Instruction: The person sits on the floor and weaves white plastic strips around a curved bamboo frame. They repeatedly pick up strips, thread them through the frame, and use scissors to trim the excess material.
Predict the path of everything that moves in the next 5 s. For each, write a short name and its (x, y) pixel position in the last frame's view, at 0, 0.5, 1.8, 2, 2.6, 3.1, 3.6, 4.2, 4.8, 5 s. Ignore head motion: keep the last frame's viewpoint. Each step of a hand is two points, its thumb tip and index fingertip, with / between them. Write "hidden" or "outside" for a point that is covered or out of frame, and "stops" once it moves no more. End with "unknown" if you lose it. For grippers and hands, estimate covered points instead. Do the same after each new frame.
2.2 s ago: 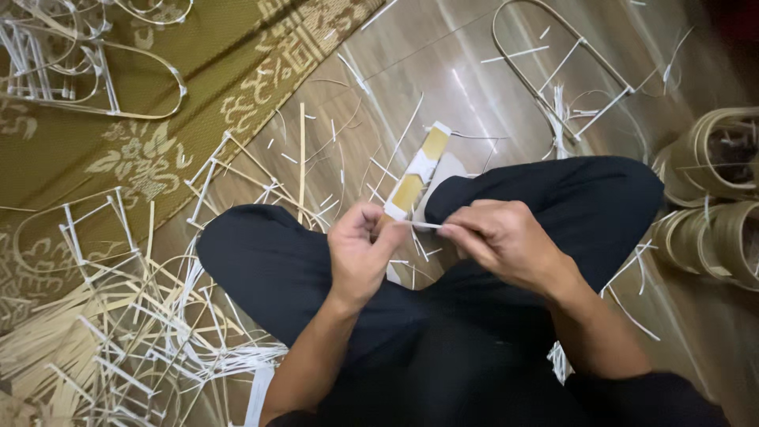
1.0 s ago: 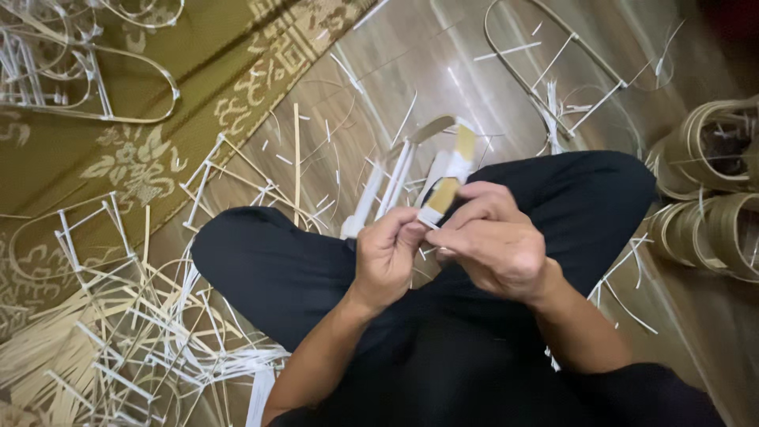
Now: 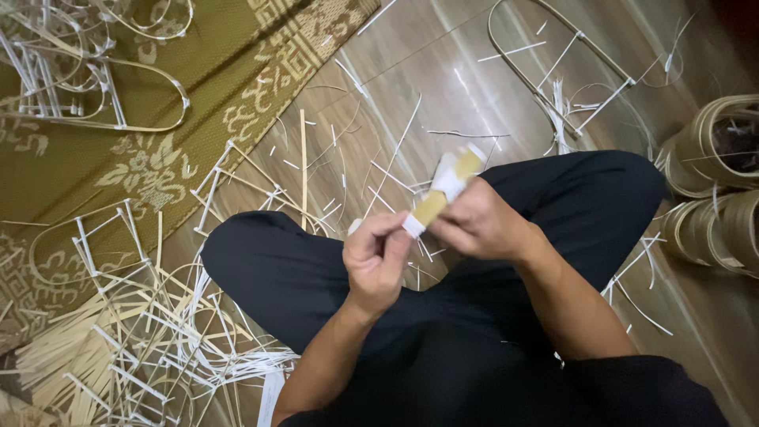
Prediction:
curved bamboo frame with white bindings on its tip: (441, 190) (361, 142) (298, 311) (297, 317) (300, 322) (297, 322) (297, 321) (311, 323) (324, 324) (323, 323)
white plastic binding strip: (414, 225) (308, 161) (370, 190) (370, 193) (364, 197) (363, 194) (362, 195) (361, 184) (361, 192) (344, 193)
left hand: (406, 232)/(404, 217) (298, 165)/(282, 156) (360, 195)/(355, 175) (368, 209)/(370, 197) (357, 211)/(354, 204) (363, 207)/(362, 195) (361, 211)/(359, 199) (354, 192)/(348, 186) (353, 192)/(350, 191) (329, 188)/(323, 184)
right hand: (426, 225)/(420, 223) (443, 219)/(435, 204) (375, 190)/(364, 177) (374, 193)/(360, 179) (373, 194)/(360, 183) (368, 195)/(358, 185) (367, 195)/(358, 185) (364, 196)/(354, 180) (359, 196)/(347, 175) (353, 196)/(340, 173)

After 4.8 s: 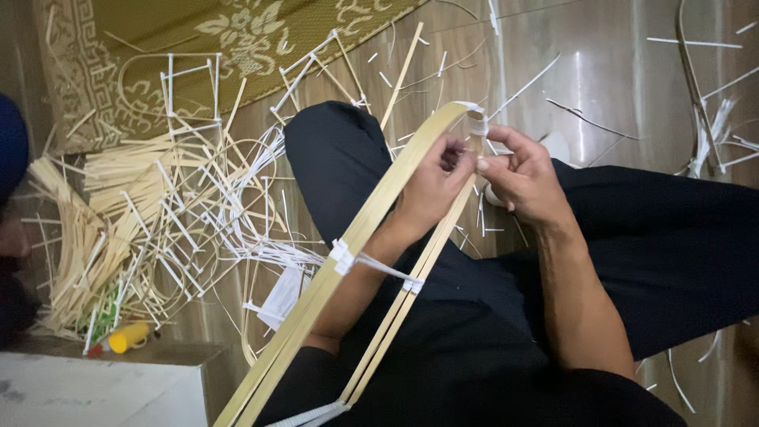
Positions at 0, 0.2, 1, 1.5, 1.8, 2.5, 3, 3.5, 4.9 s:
curved bamboo frame with white bindings on its tip: (374, 267) (376, 266) (395, 266) (401, 263) (386, 254) (318, 64) hidden hidden hidden
white plastic binding strip: (478, 160) (462, 153) (482, 153) (487, 147) (492, 148) hidden hidden hidden hidden
left hand: (468, 155)/(464, 153) (451, 140)/(449, 133) (470, 141)/(473, 136) (466, 128)/(467, 120) (448, 157)/(444, 159) (364, 71)/(373, 81) (234, 110)/(246, 112) (341, 249)/(350, 248) (280, 198)/(282, 200)
right hand: (477, 164)/(473, 135) (470, 161)/(467, 130) (465, 158)/(475, 124) (469, 159)/(482, 120) (472, 157)/(483, 127) (481, 142)/(498, 115) (467, 140)/(469, 125) (445, 157)/(449, 144) (471, 169)/(470, 155)

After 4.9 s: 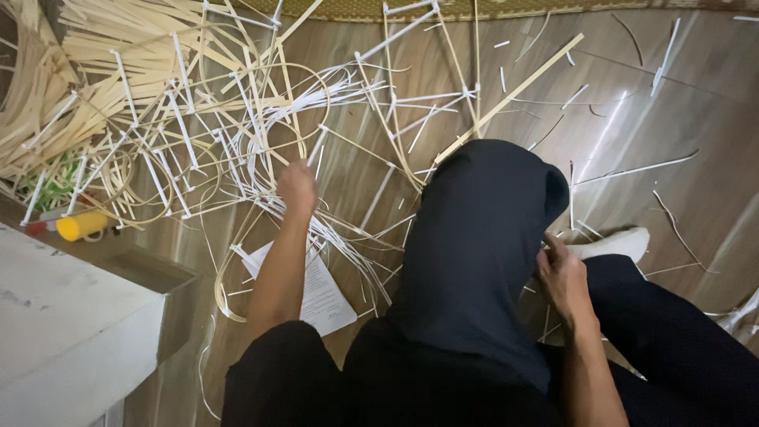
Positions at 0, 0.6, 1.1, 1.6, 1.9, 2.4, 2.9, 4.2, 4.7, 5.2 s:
stacked U-shaped bamboo frames with white crossbars: (196, 160) (196, 160) (196, 160) (196, 160) (196, 160) (196, 160) (153, 157) outside (746, 303) (725, 384)
single thin bamboo frame with white crossbars: (346, 180) (309, 278) (301, 281) (301, 281) (301, 281) (301, 281) (301, 281) (301, 281) hidden hidden
left hand: (305, 166)/(306, 168) (286, 227)/(281, 219) (310, 144)/(309, 138) (294, 183)/(292, 177) (317, 169)/(303, 162) (309, 163)/(306, 165) (170, 167)/(180, 168) (724, 387)/(729, 369) (723, 342)/(720, 336) outside/(707, 392)
right hand: (542, 252)/(546, 233) (549, 259)/(540, 247) (551, 263)/(547, 251) (542, 266)/(534, 251) (539, 265)/(530, 248) (534, 268)/(535, 244) (517, 249)/(525, 228) outside/(748, 331) outside outside

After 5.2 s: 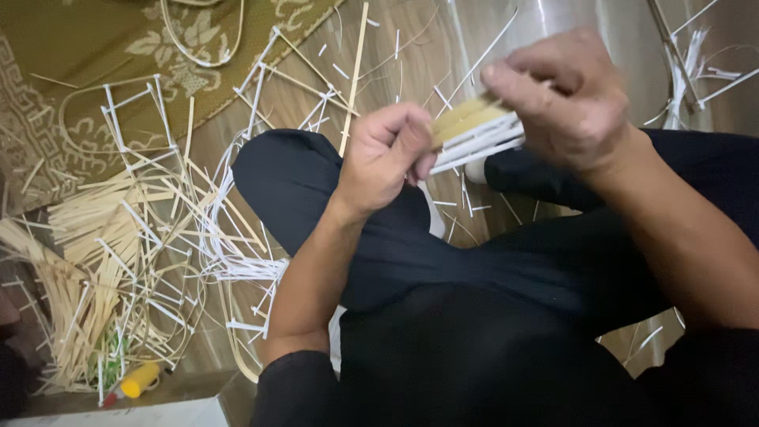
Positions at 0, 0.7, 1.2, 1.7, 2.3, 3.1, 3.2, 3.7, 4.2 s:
stacked U-shaped bamboo frames with white crossbars: (474, 130) (463, 103) (463, 103) (460, 110) (465, 114) (471, 103) (471, 103) (481, 127) (487, 129)
left hand: (422, 124)/(436, 145) (438, 91)/(435, 117) (441, 95)/(430, 116) (433, 98)/(423, 124) (438, 108)/(430, 130) (457, 95)/(452, 108) (458, 92)/(453, 106) (459, 118)/(455, 141) (467, 124)/(462, 141)
right hand: (495, 95)/(480, 75) (479, 69)/(465, 64) (480, 81)/(467, 74) (468, 96)/(464, 82) (484, 131)/(470, 88) (486, 111)/(474, 80) (487, 108)/(475, 77) (490, 139)/(478, 113) (490, 143)/(477, 115)

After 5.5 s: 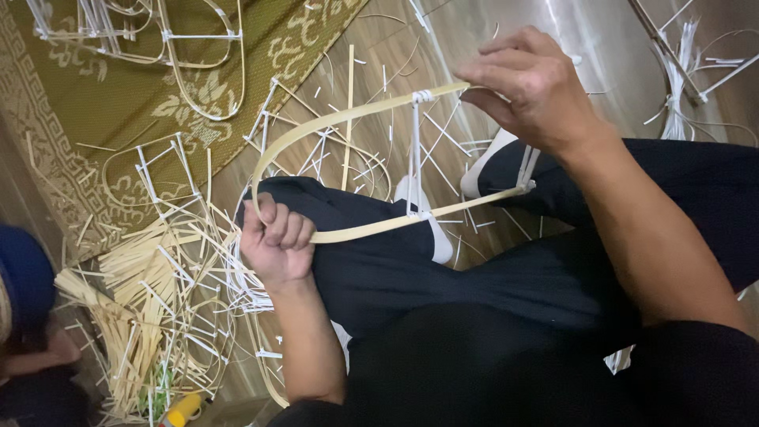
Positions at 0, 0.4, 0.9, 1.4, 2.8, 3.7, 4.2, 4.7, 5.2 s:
stacked U-shaped bamboo frames with white crossbars: (409, 160) (408, 161) (411, 164) (411, 155) (430, 151) (383, 121) (387, 179) (371, 147) (384, 126)
left hand: (245, 201)/(264, 219) (246, 203)/(266, 220) (250, 200)/(270, 216) (241, 204)/(264, 222) (230, 214)/(246, 228) (201, 235)/(218, 238) (238, 190)/(247, 177) (394, 186)/(394, 172) (427, 136)/(421, 125)
right hand: (464, 96)/(464, 75) (460, 96)/(458, 83) (459, 102)/(455, 89) (467, 87)/(463, 58) (446, 244)/(406, 204) (446, 187)/(409, 170) (437, 201)/(428, 205) (432, 183)/(431, 204) (456, 145)/(450, 173)

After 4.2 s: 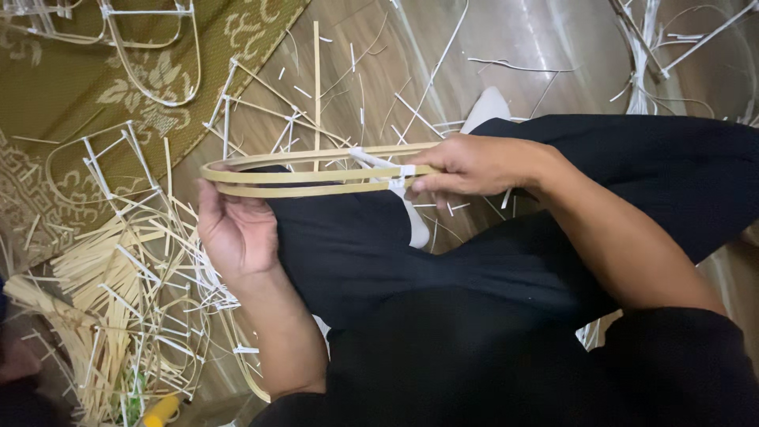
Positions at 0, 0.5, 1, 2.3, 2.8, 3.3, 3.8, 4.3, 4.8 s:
stacked U-shaped bamboo frames with white crossbars: (362, 168) (343, 135) (357, 112) (354, 110) (338, 72) (325, 100) (338, 92) (424, 184) (419, 166)
left hand: (200, 186)/(209, 172) (370, 176)/(369, 160) (402, 121)/(396, 109) (390, 128)/(380, 100) (324, 115)/(321, 86) (190, 110)/(216, 83) (268, 135)/(307, 153) (375, 203)/(389, 215) (369, 177)/(371, 197)
right hand: (415, 189)/(406, 194) (409, 171)/(409, 193) (433, 130)/(427, 160) (456, 123)/(446, 148) (415, 143)/(409, 158) (396, 167)/(393, 173) (435, 146)/(425, 97) (469, 165)/(460, 160) (455, 171)/(441, 170)

